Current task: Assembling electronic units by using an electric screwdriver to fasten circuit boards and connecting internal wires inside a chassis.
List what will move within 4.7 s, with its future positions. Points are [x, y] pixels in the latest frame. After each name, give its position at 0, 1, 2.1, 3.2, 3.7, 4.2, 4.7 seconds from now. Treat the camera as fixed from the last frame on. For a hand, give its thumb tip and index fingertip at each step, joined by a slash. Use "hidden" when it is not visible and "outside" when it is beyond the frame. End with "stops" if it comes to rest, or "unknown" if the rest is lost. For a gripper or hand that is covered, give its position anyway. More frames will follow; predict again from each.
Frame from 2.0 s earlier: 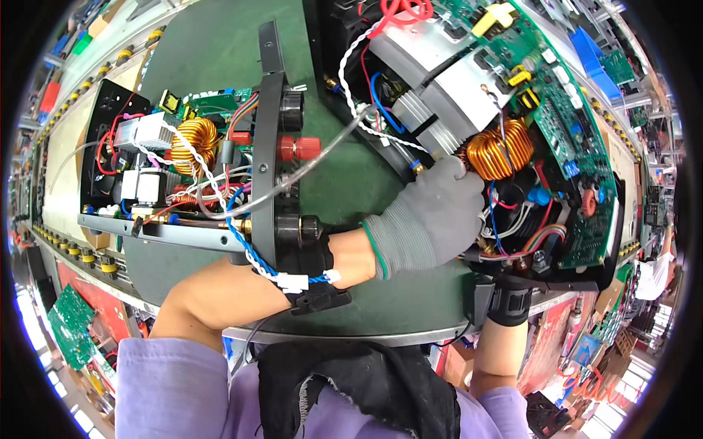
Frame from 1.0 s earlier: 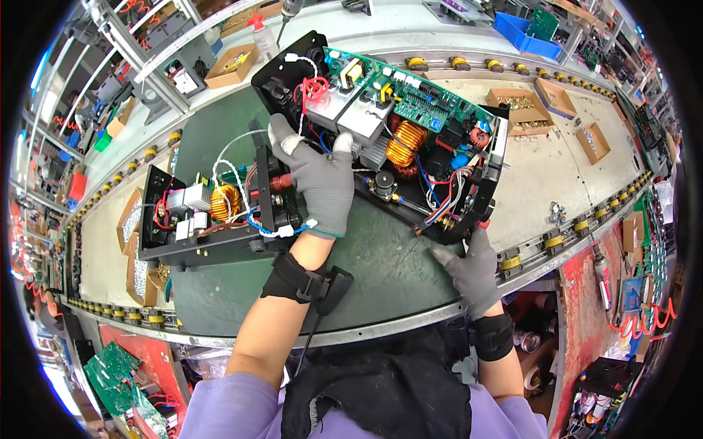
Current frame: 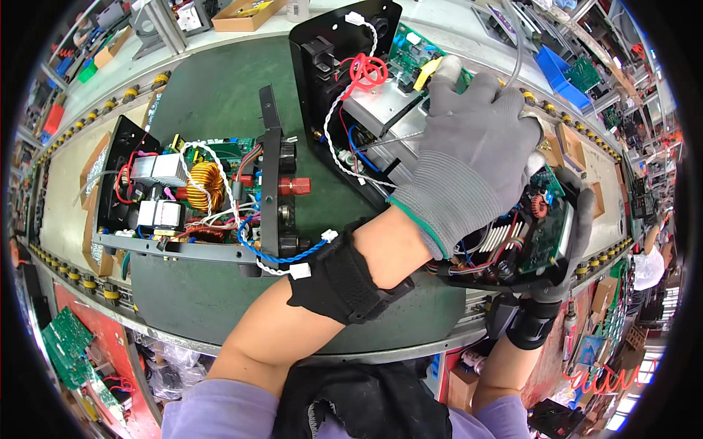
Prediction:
large black chassis with green circuit board: [428, 148] [425, 147] [410, 145] [413, 129] [373, 111] [359, 108] [431, 116]
left hand: [522, 153]/[517, 127] [527, 144]/[522, 123] [347, 77]/[278, 63] [343, 61]/[310, 62] [333, 25]/[310, 35] [318, 42]/[296, 37] [427, 53]/[420, 41]
right hand: [593, 207]/[564, 168] [560, 212]/[590, 180] [549, 217]/[516, 187] [466, 245]/[475, 220] [504, 109]/[455, 129] [536, 159]/[512, 155] [560, 323]/[565, 320]

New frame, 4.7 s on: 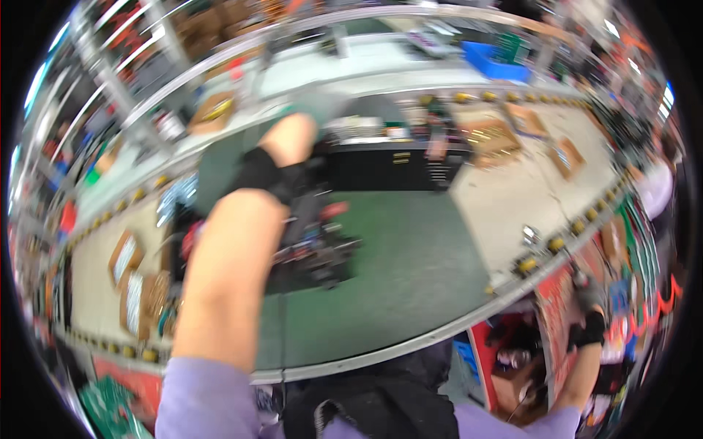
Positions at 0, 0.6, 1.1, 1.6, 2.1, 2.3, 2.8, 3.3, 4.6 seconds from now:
large black chassis with green circuit board: [384, 154] [490, 126] stops
red and silver power screwdriver: [582, 288] [456, 307] [426, 297] [420, 306] [399, 331] [430, 339] [526, 286] [532, 283] [524, 282]
red terminal cap: [339, 207] [339, 207] [339, 207] [339, 207] [339, 207] [339, 207] [339, 207] [474, 164] hidden
small black screw: hidden hidden hidden hidden [348, 295] [381, 296] [502, 234] [513, 234] [501, 238]
left hand: [341, 110]/[337, 101] [234, 211]/[227, 203] [280, 308]/[279, 294] [295, 280]/[317, 286] [333, 285]/[349, 286] [373, 285]/[384, 288] [537, 165]/[519, 171] [486, 152]/[499, 147] [495, 163]/[484, 160]
right hand: [578, 285]/[583, 280] [473, 333]/[472, 289] [450, 322]/[445, 283] [438, 331]/[436, 289] [394, 361]/[402, 311] [415, 375]/[426, 325] [505, 316]/[518, 289] [513, 308]/[522, 288] [505, 307]/[519, 286]

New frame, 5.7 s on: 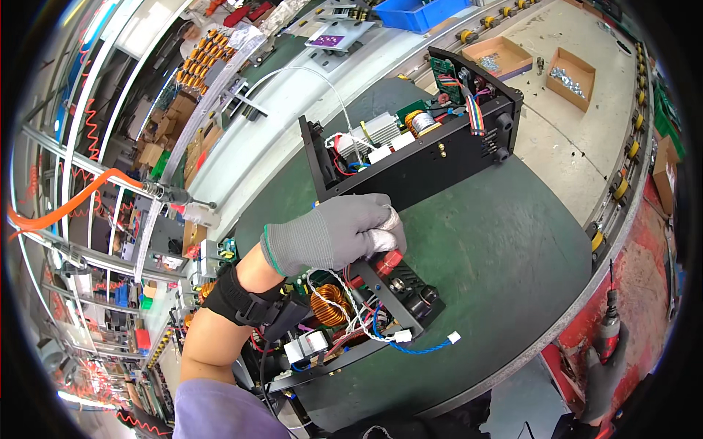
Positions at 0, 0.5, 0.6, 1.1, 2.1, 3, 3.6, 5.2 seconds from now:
red and silver power screwdriver: [610, 327] [613, 322] [613, 322] [614, 324] [614, 326] [613, 320] [502, 368] [491, 353]
red terminal cap: [393, 258] [380, 273] [380, 272] [378, 276] [378, 274] hidden hidden [459, 313]
small black screw: [611, 263] [615, 260] [615, 260] [615, 259] [615, 259] [614, 251] [471, 303] [456, 304]
left hand: [390, 246]/[391, 243] [389, 262]/[381, 257] [390, 263]/[382, 257] [393, 273]/[380, 262] [396, 268]/[382, 261] [406, 234]/[416, 223] [405, 250]/[422, 241] [371, 234]/[414, 209]
right hand: [596, 359]/[618, 323] [598, 354]/[620, 321] [598, 354]/[619, 322] [599, 353]/[620, 320] [598, 355]/[619, 322] [600, 337]/[614, 312] [480, 398]/[511, 357] [478, 378]/[505, 345]

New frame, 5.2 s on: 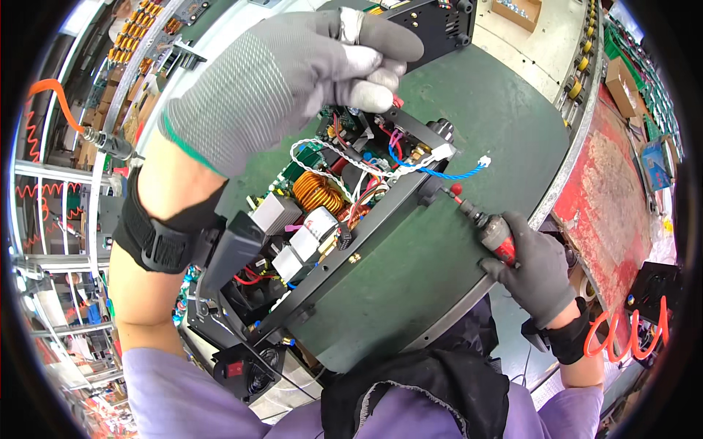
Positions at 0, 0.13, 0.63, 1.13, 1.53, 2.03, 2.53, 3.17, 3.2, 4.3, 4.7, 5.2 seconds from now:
red and silver power screwdriver: [494, 236] [494, 235] [513, 267] [488, 279] [497, 263] [495, 266] [540, 254] [510, 244] [511, 244] [520, 232] [518, 231] [587, 197]
small black screw: [444, 190] [444, 188] [452, 205] [402, 202] [416, 176] [429, 182] [488, 150] [440, 173] [440, 172] [441, 165] [440, 164] hidden
left hand: [371, 55]/[403, 48] [382, 70]/[409, 63] [407, 76]/[409, 90] [398, 190]/[405, 178] [409, 141]/[410, 167] [424, 145]/[423, 162] [421, 172]/[401, 114] [409, 205]/[428, 133] [409, 205]/[428, 133] [420, 200]/[435, 138] [420, 200]/[433, 137] [406, 218]/[412, 150]
right hand: [488, 268]/[507, 223] [488, 267]/[507, 224] [499, 304]/[524, 244] [463, 335]/[500, 246] [468, 319]/[505, 232] [463, 326]/[499, 234] [520, 313]/[534, 230] [496, 290]/[511, 226] [496, 288]/[512, 224] [508, 274]/[530, 206] [510, 277]/[530, 203] [574, 219]/[594, 193]

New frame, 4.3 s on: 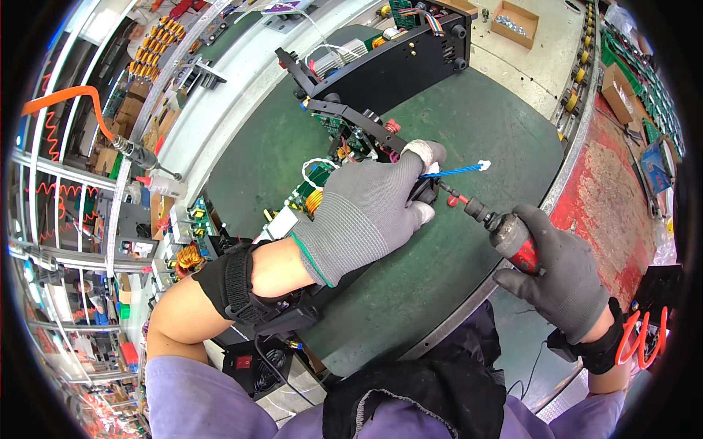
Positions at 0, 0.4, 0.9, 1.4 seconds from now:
red and silver power screwdriver: [512, 240] [511, 239] [585, 207] [585, 202]
left hand: [418, 212]/[430, 157] [418, 212]/[428, 156] [405, 229]/[410, 168] [399, 224]/[396, 163]
right hand: [502, 280]/[520, 215] [504, 283]/[520, 212] [573, 229]/[592, 202] [575, 204]/[592, 193]

